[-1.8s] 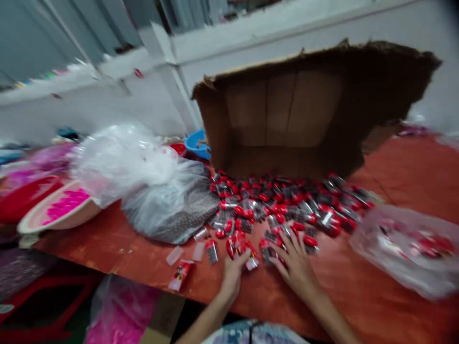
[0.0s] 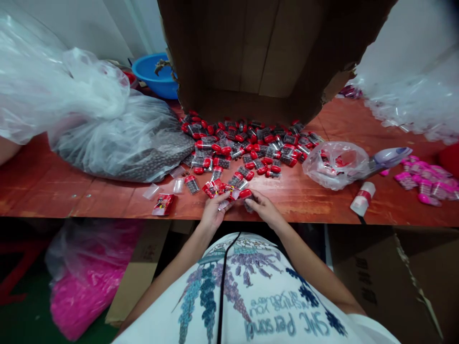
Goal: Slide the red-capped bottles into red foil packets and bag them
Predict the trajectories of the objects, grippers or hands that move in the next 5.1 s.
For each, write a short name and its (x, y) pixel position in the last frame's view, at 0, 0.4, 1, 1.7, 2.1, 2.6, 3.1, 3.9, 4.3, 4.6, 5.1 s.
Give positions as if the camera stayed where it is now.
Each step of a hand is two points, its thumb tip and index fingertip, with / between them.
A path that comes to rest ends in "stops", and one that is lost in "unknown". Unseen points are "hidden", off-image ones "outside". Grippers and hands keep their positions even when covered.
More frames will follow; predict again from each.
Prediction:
bunch of red foil packets: (217, 190) (218, 188) (221, 188) (216, 184) (226, 192) (228, 191) (226, 192) (228, 199) (227, 198) (218, 199) (214, 198)
red-capped bottle: (247, 195) (245, 195) (246, 197) (247, 202) (253, 202) (253, 202) (255, 203) (265, 195) (277, 193) stops
left hand: (230, 193)/(227, 190) (234, 193)/(229, 188) (242, 200)/(236, 192) (232, 192)/(226, 187) (242, 199)/(238, 192) (244, 201)/(239, 194) (243, 200)/(240, 193) (241, 201)/(240, 198) (241, 202)/(237, 198) (233, 202)/(230, 197) (223, 197)/(220, 194)
right hand: (247, 199)/(243, 192) (245, 201)/(246, 193) (244, 205)/(242, 194) (246, 207)/(243, 199) (244, 208)/(246, 195) (246, 208)/(247, 199) (245, 209)/(248, 189) (265, 202)/(265, 193) (242, 205)/(241, 200) (242, 202)/(234, 195) (246, 196)/(242, 191)

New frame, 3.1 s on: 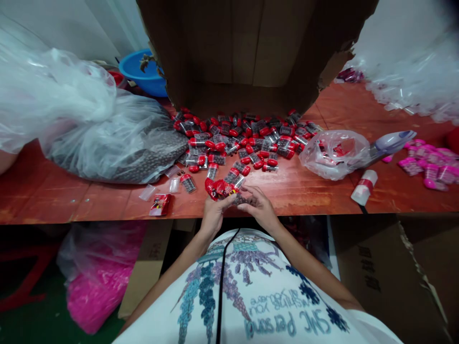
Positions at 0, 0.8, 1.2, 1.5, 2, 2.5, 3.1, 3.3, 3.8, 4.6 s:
bunch of red foil packets: (219, 189) (223, 196) (222, 195) (213, 196) (209, 196) (214, 192) (214, 189) (212, 188) (217, 189) (228, 194)
red-capped bottle: (246, 200) (259, 191) (273, 187) stops
red-capped bottle: (240, 180) (240, 180) (240, 180) (240, 180) (239, 190) (242, 194) (243, 193) (240, 195) (240, 196) (246, 195)
left hand: (237, 197)/(233, 190) (235, 198)/(235, 194) (236, 199)/(233, 194) (228, 199)/(225, 193) (218, 194)/(215, 191) (224, 187)/(221, 188) (230, 190)/(225, 189) (229, 188)/(224, 187) (235, 193)/(230, 190) (242, 200)/(239, 194)
right hand: (240, 206)/(242, 185) (261, 197)/(260, 188) (237, 202)/(236, 196) (237, 198)/(229, 192) (242, 192)/(238, 187) (245, 197)/(241, 190) (246, 195)/(245, 188) (243, 199)/(240, 191) (243, 199)/(243, 195) (247, 200)/(245, 191)

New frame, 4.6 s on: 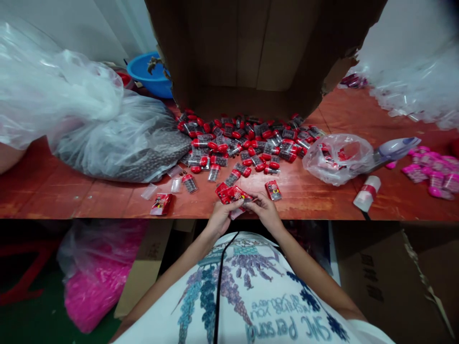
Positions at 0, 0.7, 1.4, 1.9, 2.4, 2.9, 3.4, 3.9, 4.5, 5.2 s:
bunch of red foil packets: (229, 196) (212, 198) (201, 196) (203, 191) (210, 191) (216, 189) (217, 191) (227, 194) (219, 194) (211, 195)
red-capped bottle: (247, 198) (265, 190) stops
red-capped bottle: (234, 177) (234, 177) (232, 192) (233, 198) (237, 199) (243, 198) (245, 202) (245, 202) (254, 187) (254, 187)
left hand: (243, 202)/(241, 196) (227, 197)/(222, 194) (212, 189)/(208, 190) (218, 187)/(214, 187) (230, 195)/(224, 190) (233, 196)/(229, 190) (236, 197)/(230, 192) (243, 203)/(239, 199) (235, 195)/(231, 191) (226, 196)/(223, 191)
right hand: (248, 203)/(247, 193) (233, 197)/(227, 190) (235, 200)/(230, 187) (236, 208)/(234, 190) (240, 206)/(236, 190) (241, 204)/(240, 191) (239, 207)/(239, 197) (239, 208)/(239, 198) (239, 199)/(237, 191) (229, 194)/(219, 185)

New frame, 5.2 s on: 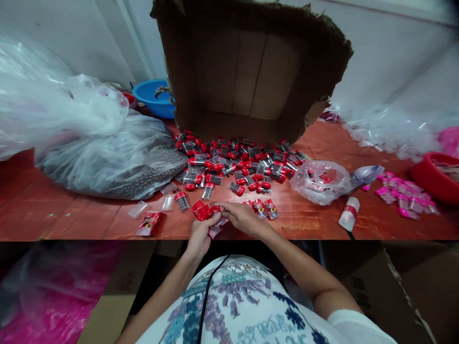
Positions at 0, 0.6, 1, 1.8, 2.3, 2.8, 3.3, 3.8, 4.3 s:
bunch of red foil packets: (207, 213) (202, 212) (198, 213) (202, 208) (206, 206) (209, 206) (215, 207) (218, 212) (203, 214)
red-capped bottle: (237, 189) (225, 196) (226, 201) (228, 212) (232, 212) (238, 214) (238, 215) (238, 216) (227, 214)
left hand: (222, 214)/(219, 209) (211, 207)/(208, 205) (207, 206)/(204, 206) (220, 207)/(216, 204) (223, 211)/(218, 206) (228, 213)/(222, 206) (231, 215)/(226, 211) (234, 220)/(231, 216) (217, 214)/(213, 212)
right hand: (225, 212)/(215, 203) (226, 206)/(218, 204) (226, 200)/(221, 199) (227, 205)/(226, 204) (229, 220)/(225, 203) (233, 221)/(229, 205) (233, 220)/(236, 206) (233, 223)/(232, 212) (224, 219)/(220, 211)

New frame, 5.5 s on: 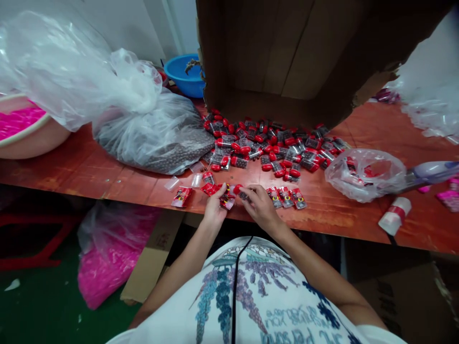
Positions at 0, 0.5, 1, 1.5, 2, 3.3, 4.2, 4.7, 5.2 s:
bunch of red foil packets: (219, 194) (215, 186) (221, 187) (221, 188) (222, 189) (233, 189) (241, 195) (236, 199) (197, 201)
red-capped bottle: (242, 193) (244, 197) (250, 199) (251, 198) (253, 198) (259, 201) (262, 201) (287, 196) hidden
left hand: (228, 184)/(225, 185) (230, 186)/(225, 185) (241, 194)/(232, 187) (239, 194)/(229, 183) (242, 195)/(231, 183) (249, 197)/(243, 188) (256, 203)/(253, 198) (248, 201)/(244, 195) (212, 197)/(208, 197)
right hand: (246, 201)/(238, 189) (247, 204)/(241, 190) (248, 205)/(245, 191) (254, 203)/(245, 193) (255, 204)/(249, 192) (253, 205)/(252, 193) (254, 207)/(252, 194) (280, 202)/(282, 192) (222, 195)/(213, 192)

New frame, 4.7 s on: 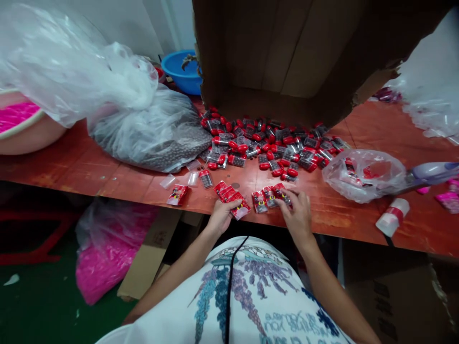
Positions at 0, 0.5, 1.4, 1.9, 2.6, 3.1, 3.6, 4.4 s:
bunch of red foil packets: (231, 198) (192, 200) (205, 193) (212, 186) (216, 182) (214, 181) (220, 182) (222, 185)
red-capped bottle: (206, 179) (206, 179) (233, 196) (242, 195) (243, 195) (246, 196) (250, 198) (248, 200)
left hand: (243, 200)/(239, 194) (207, 196)/(202, 196) (212, 182)/(211, 186) (221, 178)/(218, 182) (232, 186)/(228, 183) (234, 188)/(229, 184) (237, 191)/(231, 185) (240, 193)/(235, 184)
right hand: (276, 201)/(277, 191) (217, 194)/(209, 190) (233, 205)/(230, 187) (240, 202)/(239, 185) (241, 201)/(241, 188) (243, 201)/(240, 188) (246, 200)/(244, 188) (244, 207)/(243, 190)

